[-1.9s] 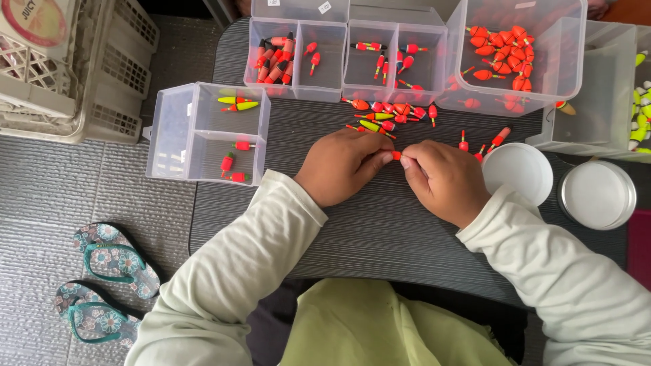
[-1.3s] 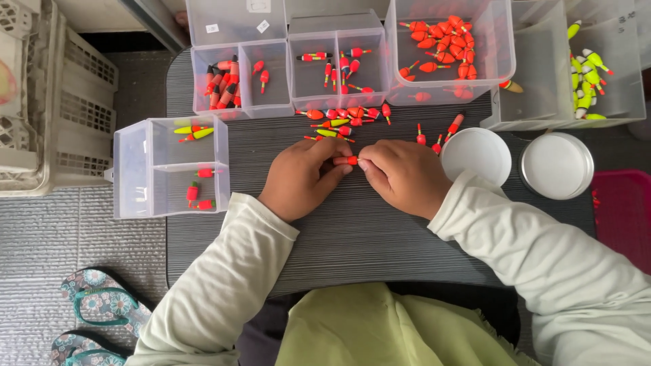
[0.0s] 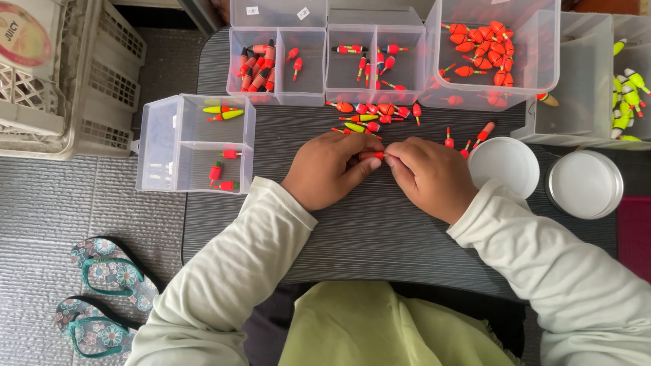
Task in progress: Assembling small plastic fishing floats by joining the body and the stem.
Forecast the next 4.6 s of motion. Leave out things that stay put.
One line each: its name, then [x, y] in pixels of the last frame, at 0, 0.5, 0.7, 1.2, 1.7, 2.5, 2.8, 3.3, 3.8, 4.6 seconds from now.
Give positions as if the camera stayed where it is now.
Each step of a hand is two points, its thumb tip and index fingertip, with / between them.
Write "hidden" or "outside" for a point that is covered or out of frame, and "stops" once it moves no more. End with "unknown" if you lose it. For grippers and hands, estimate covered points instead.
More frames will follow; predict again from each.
red and salmon fishing float: [373, 156] [372, 157] [378, 156] [378, 155] [379, 155] [374, 154] [372, 154] [368, 156] [373, 156] [352, 153]
left hand: [373, 159]/[379, 149] [373, 162]/[378, 150] [374, 157]/[379, 151] [374, 158]/[378, 149] [375, 157]/[379, 149] [373, 159]/[378, 148] [370, 161]/[375, 148] [369, 164]/[372, 151] [374, 162]/[376, 149] [344, 156]/[344, 147]
right hand: [389, 159]/[388, 152] [389, 162]/[387, 157] [389, 162]/[388, 157] [390, 160]/[388, 154] [390, 159]/[388, 153] [389, 159]/[387, 152] [387, 162]/[387, 147] [408, 158]/[410, 114] [388, 157]/[385, 154] [386, 162]/[383, 151]

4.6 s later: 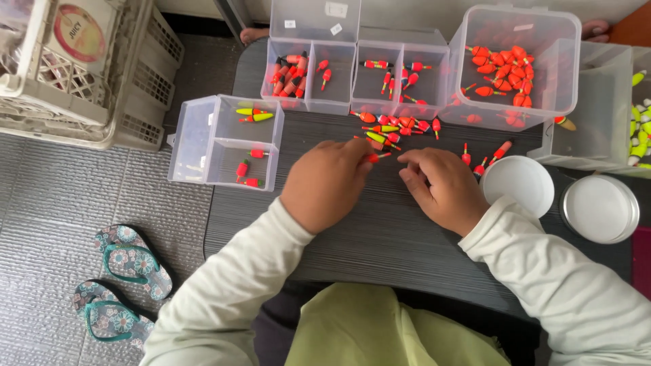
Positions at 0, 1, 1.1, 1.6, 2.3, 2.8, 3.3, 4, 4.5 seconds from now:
red and salmon fishing float: [371, 159] [293, 56] stops
red and salmon fishing float with black tip: hidden [376, 138] [378, 138] [398, 156] [399, 159] [400, 161] [401, 162] [406, 158] [402, 155]
left hand: [365, 160]/[365, 152] [350, 151]/[353, 138] [357, 148]/[357, 139] [385, 154]/[382, 152] [385, 156]/[383, 156] [386, 156]/[384, 158] [389, 158]/[387, 159] [390, 153]/[391, 152] [390, 151]/[392, 150]
right hand: [404, 170]/[401, 159] [417, 172]/[442, 129] [413, 172]/[431, 131] [406, 177]/[411, 147] [405, 177]/[426, 138] [409, 176]/[428, 140] [405, 167]/[412, 158] [409, 159]/[415, 166] [406, 160]/[414, 162]

